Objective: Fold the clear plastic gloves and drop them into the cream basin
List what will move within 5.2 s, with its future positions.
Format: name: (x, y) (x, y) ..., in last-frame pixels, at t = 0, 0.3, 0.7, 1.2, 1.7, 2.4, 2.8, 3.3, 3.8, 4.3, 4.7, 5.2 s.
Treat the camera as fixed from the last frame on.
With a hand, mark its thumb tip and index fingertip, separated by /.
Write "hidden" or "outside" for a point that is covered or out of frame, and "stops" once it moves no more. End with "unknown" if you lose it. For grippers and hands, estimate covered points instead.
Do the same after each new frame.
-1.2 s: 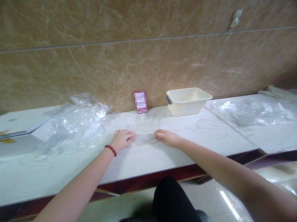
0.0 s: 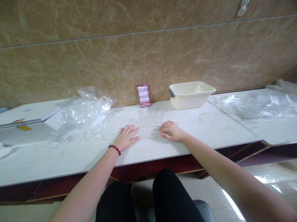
right hand: (162, 135)/(161, 135) (162, 134)/(161, 134) (162, 134)/(161, 134) (162, 128)/(161, 128) (142, 122)/(140, 120) (150, 120)/(145, 122) (153, 120)/(150, 123) (159, 114)/(157, 115) (164, 113)/(166, 114) (166, 110)/(165, 111) (163, 112)/(165, 106) (158, 119)/(153, 107)

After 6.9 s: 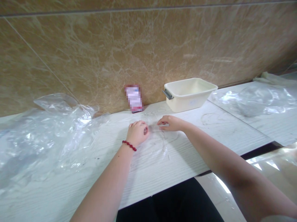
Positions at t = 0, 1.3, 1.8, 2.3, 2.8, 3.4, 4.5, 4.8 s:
left hand: (149, 130)/(148, 130) (157, 136)/(157, 131) (156, 136)/(157, 132) (157, 136)/(157, 132) (148, 130)/(148, 127) (138, 175)/(145, 164) (134, 143)/(132, 146) (145, 168)/(142, 149)
right hand: (161, 129)/(158, 126) (161, 131)/(158, 123) (161, 130)/(159, 125) (161, 130)/(158, 124) (162, 134)/(157, 126) (162, 133)/(157, 125) (165, 149)/(149, 129) (159, 139)/(149, 137)

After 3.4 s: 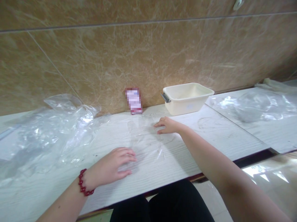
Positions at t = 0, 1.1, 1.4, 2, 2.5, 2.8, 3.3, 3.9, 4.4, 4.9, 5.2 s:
clear plastic glove: (146, 139) (143, 135) (140, 138) (139, 135) (141, 134) (140, 134) (139, 134) (139, 132) stops
left hand: (131, 172)/(138, 162) (128, 142)/(127, 144) (136, 165)/(136, 148) (131, 139)/(134, 140) (131, 135)/(130, 133) (131, 136)/(130, 134) (128, 136)/(129, 137) (126, 135)/(130, 133) (129, 130)/(130, 131) (125, 129)/(126, 132) (124, 128)/(125, 130)
right hand: (158, 134)/(154, 127) (158, 149)/(144, 129) (153, 139)/(144, 137) (150, 135)/(147, 134) (151, 130)/(152, 133) (152, 132)/(153, 133) (150, 131)/(153, 132) (148, 130)/(150, 133) (148, 124)/(148, 125) (150, 127)/(149, 123) (148, 125)/(148, 122)

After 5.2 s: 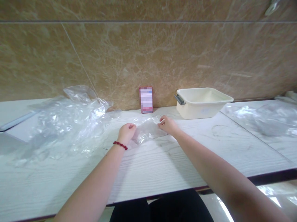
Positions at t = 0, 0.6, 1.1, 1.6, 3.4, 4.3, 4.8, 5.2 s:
left hand: (136, 126)/(136, 127) (130, 127)/(126, 123) (133, 127)/(130, 122) (132, 129)/(127, 124) unknown
right hand: (159, 125)/(160, 122) (158, 124)/(160, 123) (157, 124)/(156, 123) (155, 126)/(155, 121) (159, 119)/(159, 118) (156, 123)/(155, 121) (149, 132)/(147, 126) (149, 132)/(147, 125)

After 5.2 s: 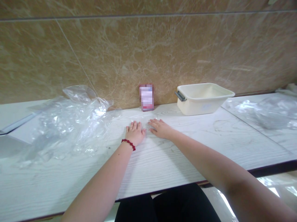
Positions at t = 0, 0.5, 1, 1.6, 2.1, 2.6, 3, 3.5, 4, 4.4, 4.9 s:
clear plastic glove: (146, 126) (147, 125) (149, 125) (149, 125) (149, 125) (149, 125) (150, 126) (150, 124) (151, 125) (152, 125) (152, 131)
left hand: (144, 129)/(140, 123) (142, 128)/(135, 123) (156, 136)/(150, 125) (153, 134)/(152, 126) (154, 135)/(151, 127) (153, 135)/(151, 127) (153, 135)/(151, 128) (150, 133)/(150, 126) (149, 130)/(152, 126) (142, 121)/(149, 120) (145, 127)/(147, 121)
right hand: (150, 130)/(148, 123) (163, 125)/(162, 120) (163, 132)/(162, 132) (161, 129)/(159, 129) (163, 130)/(162, 131) (163, 132)/(161, 132) (161, 130)/(160, 131) (162, 129)/(160, 130) (160, 125)/(158, 124) (163, 111)/(156, 114) (156, 124)/(156, 125)

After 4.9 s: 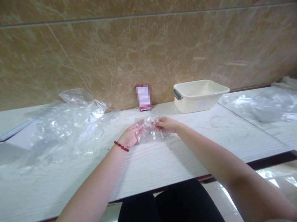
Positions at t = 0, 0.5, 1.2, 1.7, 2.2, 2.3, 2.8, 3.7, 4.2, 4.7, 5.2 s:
clear plastic glove: (150, 130) (150, 127) (151, 128) (148, 124) (147, 124) (146, 124) (148, 127) (150, 128) (149, 129) (146, 131) (148, 124)
left hand: (143, 127)/(145, 121) (141, 127)/(142, 123) (142, 124)/(147, 123) (137, 124)/(136, 116) (136, 123)/(136, 117) (137, 124)/(138, 119) (143, 130)/(143, 122) (144, 129)/(145, 123) (145, 133)/(145, 126) (146, 135)/(145, 126) unknown

